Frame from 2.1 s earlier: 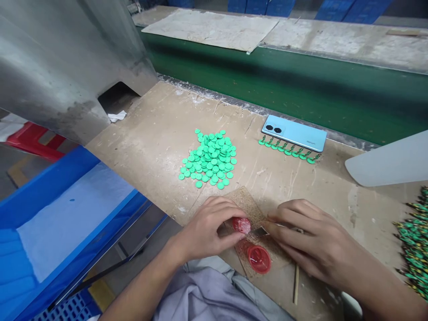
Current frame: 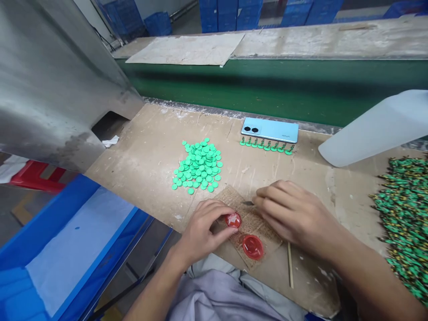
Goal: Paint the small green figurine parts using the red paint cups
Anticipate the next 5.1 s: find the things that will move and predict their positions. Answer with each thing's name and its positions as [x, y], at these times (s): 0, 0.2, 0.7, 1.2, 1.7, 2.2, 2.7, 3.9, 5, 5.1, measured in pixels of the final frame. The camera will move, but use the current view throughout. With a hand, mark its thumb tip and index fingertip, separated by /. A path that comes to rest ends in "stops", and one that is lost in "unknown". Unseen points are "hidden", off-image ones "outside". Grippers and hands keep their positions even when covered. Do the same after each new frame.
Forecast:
craft knife with white handle: [250, 203] [287, 201] [360, 245] stops
thin wooden brush: [290, 260] [290, 260] [290, 260] [292, 264] outside outside [422, 232] [300, 244] [383, 259] [392, 272]
small green disc: hidden hidden hidden hidden hidden [239, 237] hidden [293, 283] stops
left hand: [239, 230]/[237, 216] [236, 234]/[235, 212] [218, 234]/[223, 220] [199, 197]/[202, 191] [202, 187]/[206, 190] [242, 239]/[241, 226] [293, 292]/[312, 300] [289, 291]/[296, 288] stops
right hand: [258, 207]/[253, 209] [284, 198]/[286, 204] [304, 238]/[288, 240] [324, 248]/[297, 252] [378, 208]/[389, 213] [379, 206]/[383, 202] [360, 208]/[338, 206] [275, 240]/[274, 253] [330, 239]/[325, 247] [331, 246]/[325, 252]

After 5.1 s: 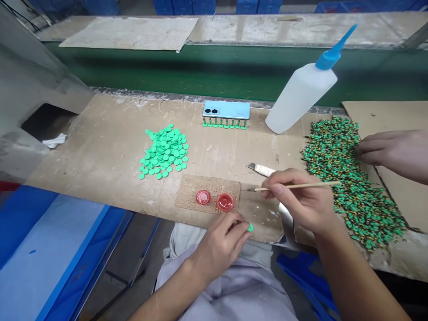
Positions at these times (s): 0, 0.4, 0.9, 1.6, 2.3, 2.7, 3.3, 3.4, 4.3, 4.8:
thin wooden brush: [292, 186] [272, 199] [324, 233] [301, 238] [268, 273] [313, 244] [255, 196] [249, 194] [288, 197] [310, 224]
right hand: [265, 187]/[263, 192] [256, 198]/[253, 202] [296, 226]/[283, 224] [276, 231]/[270, 233] [253, 245]/[257, 260] [282, 236]/[272, 240] [238, 193]/[235, 202] [235, 192]/[233, 205] [258, 194]/[254, 198] [289, 218]/[284, 217]

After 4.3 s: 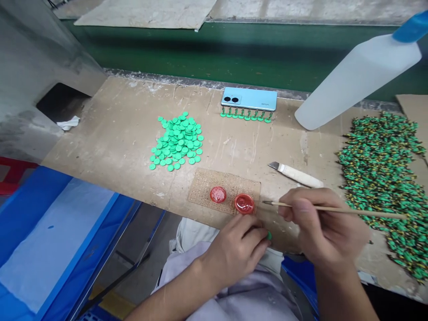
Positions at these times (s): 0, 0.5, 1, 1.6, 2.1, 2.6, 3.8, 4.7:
thin wooden brush: [334, 210] [353, 244] [305, 227] [315, 233] [323, 238] [356, 280] [331, 273] [353, 298]
right hand: [289, 200]/[283, 205] [322, 231]/[316, 229] [283, 220]/[278, 219] [291, 223]/[284, 219] [293, 224]/[287, 220] [306, 253]/[301, 256] [284, 244]/[281, 249] [296, 254]/[292, 257]

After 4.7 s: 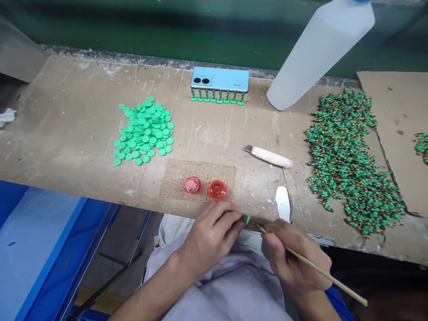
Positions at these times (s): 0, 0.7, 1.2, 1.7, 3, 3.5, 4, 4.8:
thin wooden brush: [311, 265] [362, 263] [353, 232] outside [372, 229] [373, 225] [331, 221] [330, 221]
small green disc: [248, 219] [246, 218] [244, 215] [244, 215] hidden hidden [249, 208] [249, 218]
left hand: [241, 221]/[244, 220] [243, 222]/[246, 221] [229, 220]/[242, 215] [220, 228]/[233, 227] [374, 260]/[352, 251] unknown
right hand: [265, 233]/[261, 236] [308, 219]/[301, 211] [336, 210]/[330, 196] [400, 235]/[420, 205] [385, 212]/[360, 201] [374, 208]/[349, 201] [359, 224]/[317, 211] [338, 215]/[306, 216]

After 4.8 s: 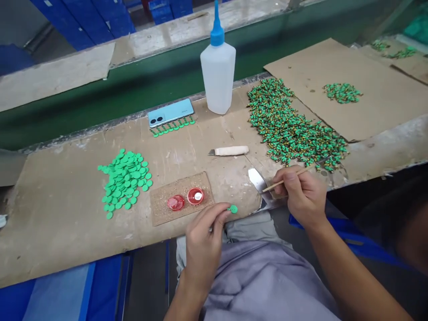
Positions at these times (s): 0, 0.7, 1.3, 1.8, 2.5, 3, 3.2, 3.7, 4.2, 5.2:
thin wooden brush: [286, 179] [288, 179] [290, 178] [289, 178] [293, 178] [295, 177] [296, 177] [299, 176] stops
left hand: [226, 212]/[233, 208] [231, 209]/[237, 205] [231, 212]/[243, 209] [232, 212]/[241, 209] [232, 210]/[240, 211] [232, 212]/[242, 211] [232, 211]/[242, 211] [235, 210]/[242, 211] [237, 210]/[244, 213] [233, 208]/[242, 209]
right hand: [285, 172]/[274, 184] [286, 171]/[274, 185] [286, 171]/[273, 185] [283, 173]/[274, 187] [287, 171]/[276, 186] [288, 170]/[279, 185] [290, 169]/[279, 184] [294, 169]/[281, 185] [296, 169]/[284, 187] [295, 169]/[288, 188]

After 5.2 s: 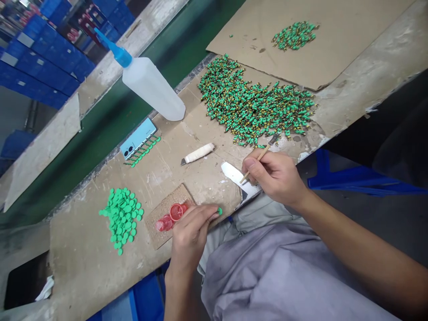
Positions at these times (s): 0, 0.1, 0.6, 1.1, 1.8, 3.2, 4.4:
thin wooden brush: [257, 161] [256, 161] [256, 162] [242, 195] [228, 199] [211, 203] [206, 196]
left hand: [215, 213]/[222, 212] [214, 214]/[222, 212] [217, 216]/[222, 213] [216, 218]/[221, 217] [209, 222]/[213, 219] stops
right hand: [244, 160]/[252, 178] [244, 160]/[251, 178] [242, 162]/[249, 178] [227, 200]/[243, 218] [215, 201]/[229, 220] [199, 211]/[211, 222] [197, 206]/[209, 212]

